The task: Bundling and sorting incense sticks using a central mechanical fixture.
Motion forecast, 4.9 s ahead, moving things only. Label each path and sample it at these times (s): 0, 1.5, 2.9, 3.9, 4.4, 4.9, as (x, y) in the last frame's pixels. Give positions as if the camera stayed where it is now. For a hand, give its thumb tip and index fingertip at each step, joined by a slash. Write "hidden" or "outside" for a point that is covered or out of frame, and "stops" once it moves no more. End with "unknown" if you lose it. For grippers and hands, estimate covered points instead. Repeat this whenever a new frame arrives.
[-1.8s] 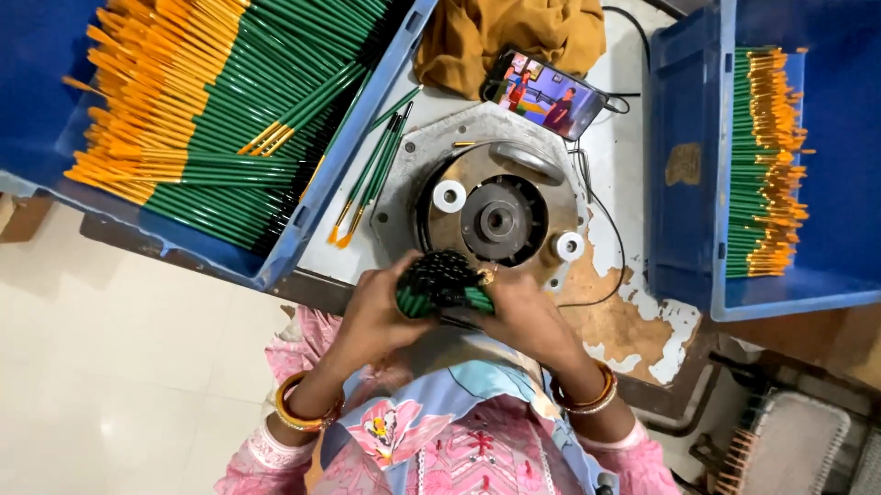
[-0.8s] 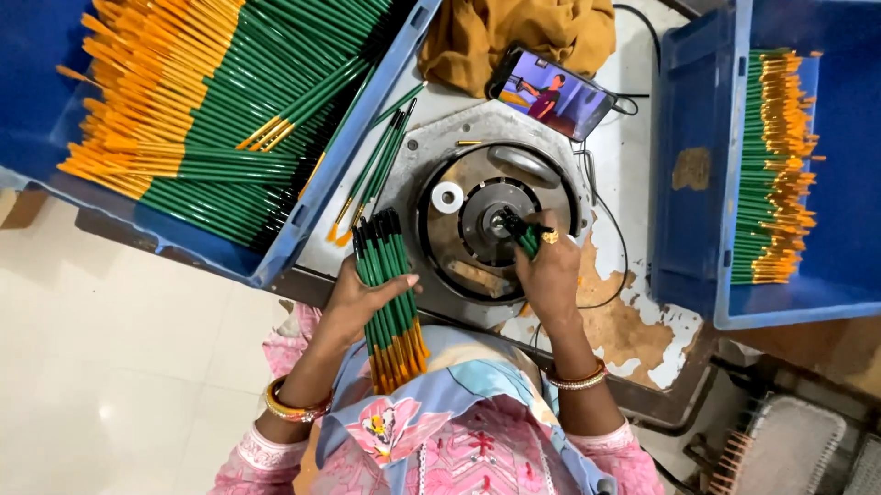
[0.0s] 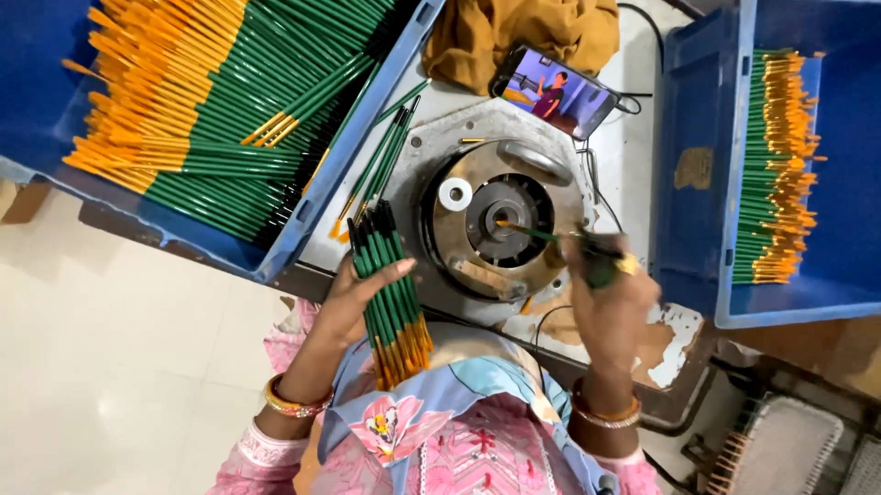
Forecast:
large bundle of green paintbrushes: (390, 294) (426, 310) (429, 310) (344, 274) (372, 276) (378, 276)
small bunch of green paintbrushes: (599, 258) (558, 258) (535, 268) (738, 238) hidden hidden
left hand: (403, 272)/(402, 250) (458, 320)/(452, 279) (466, 325)/(461, 281) (355, 261)/(351, 234) (378, 252)/(381, 241) (397, 258)/(392, 247)
right hand: (561, 247)/(585, 235) (526, 237)/(523, 237) (529, 235)/(517, 219) (708, 250)/(715, 224) (541, 302)/(542, 289) (541, 313)/(537, 297)

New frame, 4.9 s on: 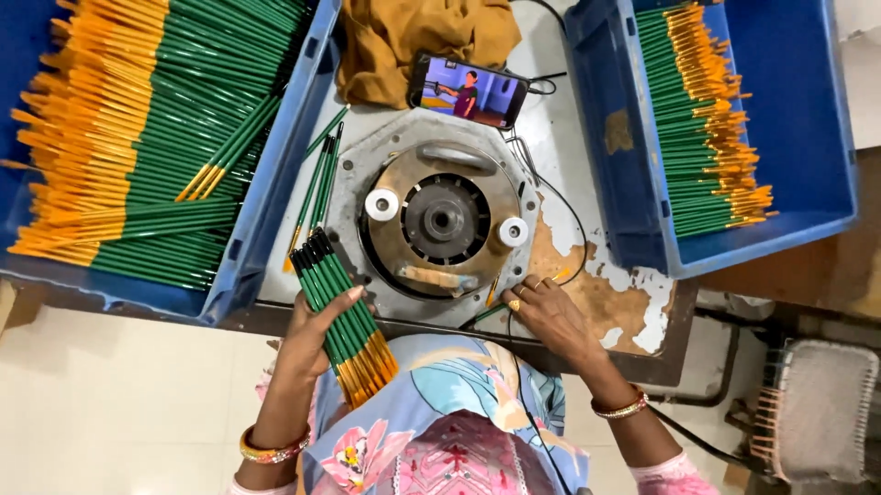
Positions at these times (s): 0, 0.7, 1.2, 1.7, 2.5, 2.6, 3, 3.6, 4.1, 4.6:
large bundle of green paintbrushes: (340, 316) (356, 306) (361, 314) (349, 324) (365, 320) (393, 298) (341, 314) (350, 317) (387, 299) (343, 330)
small bunch of green paintbrushes: hidden hidden (491, 245) (470, 236) (517, 246) (430, 295) (533, 235) (473, 228) (439, 288) (479, 239)
left hand: (353, 294)/(350, 284) (377, 297)/(371, 282) (391, 299)/(373, 277) (368, 302)/(363, 296) (391, 316)/(381, 288) (402, 323)/(392, 283) (353, 293)/(352, 281) (366, 297)/(362, 288) (397, 320)/(378, 288) (358, 302)/(350, 291)
right hand: (516, 313)/(508, 298) (734, 202)/(737, 184) (517, 233)/(513, 231) (483, 231)/(480, 229) (470, 245)/(469, 237) (445, 283)/(449, 263) (521, 226)/(524, 226) (472, 231)/(473, 217) (442, 285)/(447, 271) (477, 242)/(473, 228)

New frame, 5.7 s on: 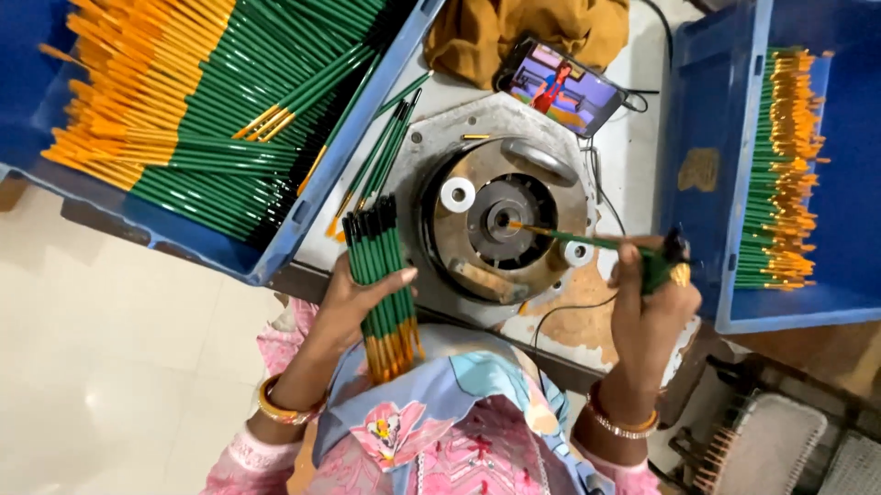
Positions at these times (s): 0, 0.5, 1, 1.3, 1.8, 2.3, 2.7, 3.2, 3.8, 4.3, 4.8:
large bundle of green paintbrushes: (381, 287) (385, 298) (388, 300) (396, 297) (384, 287) (392, 298) (407, 292) (392, 283) (404, 301) (393, 305) (396, 293)
small bunch of green paintbrushes: (655, 264) (529, 240) (573, 265) (623, 264) (526, 233) (531, 235) (620, 272) (529, 234) (578, 257) (622, 292) (528, 239)
left hand: (410, 278)/(403, 263) (408, 278)/(400, 271) (418, 303)/(410, 282) (428, 295)/(421, 275) (411, 282)/(405, 261) (414, 295)/(410, 280) (435, 292)/(424, 271) (416, 276)/(406, 261) (432, 299)/(428, 281) (416, 285)/(412, 264) (421, 281)/(413, 272)
right hand: (616, 246)/(612, 249) (530, 248)/(537, 229) (528, 260)/(525, 247) (567, 267)/(572, 259) (529, 247)/(537, 231) (527, 239)/(535, 225) (565, 267)/(567, 260) (529, 249)/(534, 228) (534, 257)/(537, 242) (586, 259)/(602, 253) (525, 252)/(536, 230)

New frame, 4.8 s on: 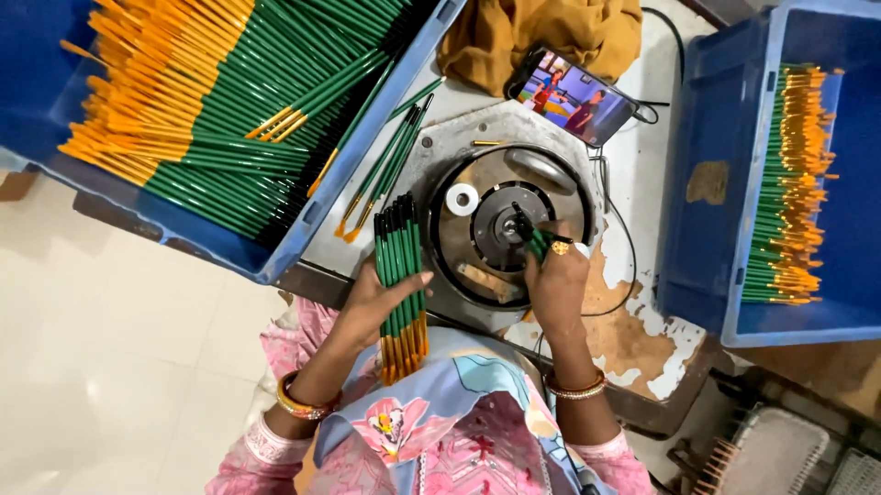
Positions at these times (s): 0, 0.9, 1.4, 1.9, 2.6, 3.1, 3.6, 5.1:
large bundle of green paintbrushes: (401, 287) (400, 290) (403, 281) (425, 287) (397, 286) (399, 290) (403, 281) (397, 292)
small bunch of green paintbrushes: (533, 237) (644, 280) (540, 235) (496, 293) (541, 238) (541, 233) (686, 263) (641, 287)
left hand: (425, 277)/(418, 267) (424, 275)/(421, 248) (425, 269)/(420, 255) (447, 314)/(445, 286) (424, 280)/(422, 270) (427, 289)/(421, 273) (427, 275)/(425, 250) (419, 279)/(415, 255)
right hand: (530, 249)/(541, 227) (599, 247)/(618, 247) (539, 247)/(550, 226) (503, 288)/(519, 269) (543, 255)/(551, 232) (536, 243)/(546, 222) (631, 249)/(638, 251) (599, 252)/(617, 253)

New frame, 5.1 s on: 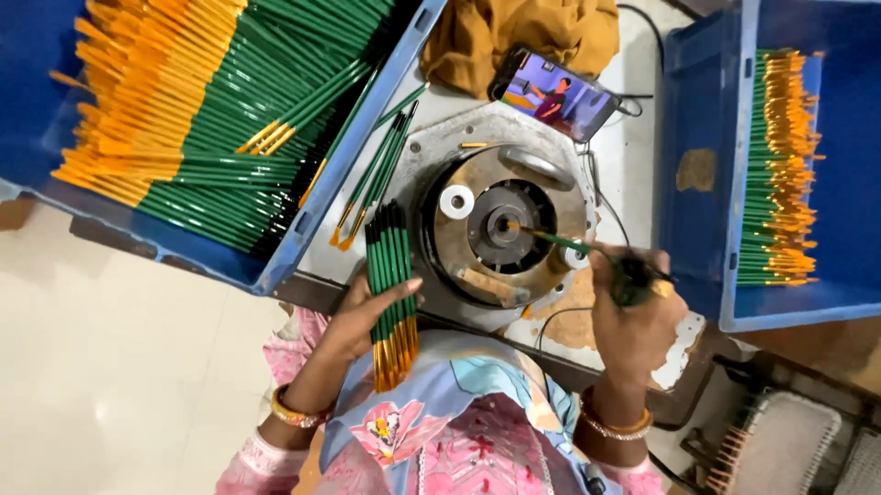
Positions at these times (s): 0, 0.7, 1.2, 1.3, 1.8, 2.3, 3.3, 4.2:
large bundle of green paintbrushes: (391, 294) (398, 292) (407, 304) (400, 286) (398, 289) (396, 296) (435, 296) (369, 295)
small bunch of green paintbrushes: (630, 279) (531, 236) (584, 279) (660, 261) (531, 244) (532, 237) (585, 245) (574, 240)
single green paintbrush: hidden hidden hidden hidden hidden hidden (515, 273) (503, 259)
left hand: (412, 281)/(408, 257) (417, 280)/(417, 272) (439, 299)/(436, 278) (429, 287)/(426, 272) (423, 281)/(414, 268) (421, 290)/(418, 279) (462, 314)/(458, 294) (396, 290)/(388, 269)
right hand: (588, 246)/(606, 247) (527, 247)/(544, 225) (547, 281)/(551, 264) (598, 257)/(605, 254) (532, 259)/(539, 230) (532, 249)/(542, 225) (555, 226)/(553, 219) (546, 209)/(543, 215)

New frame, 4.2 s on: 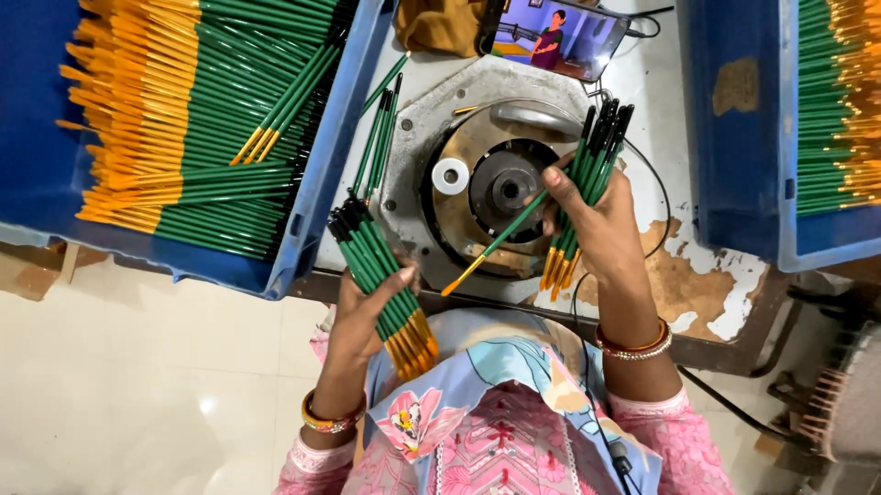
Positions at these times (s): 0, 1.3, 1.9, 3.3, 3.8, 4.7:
large bundle of green paintbrushes: (383, 286) (427, 278) (426, 284) (413, 280) (416, 271) (412, 266)
small bunch of green paintbrushes: (585, 197) (515, 206) (849, 184) hidden hidden hidden
single green paintbrush: (509, 230) (362, 191) stops
small bunch of green paintbrushes: hidden hidden hidden (544, 207) (591, 182) (551, 202)
left hand: (408, 278)/(399, 258) (458, 284)/(445, 259) (451, 283)/(446, 265) (433, 271)/(428, 257) (438, 271)/(439, 256) (438, 271)/(433, 260)
right hand: (547, 168)/(547, 175) (496, 187)/(495, 170) (813, 210)/(814, 187) (551, 205)/(554, 202) (568, 196)/(563, 199) (540, 210)/(547, 199)

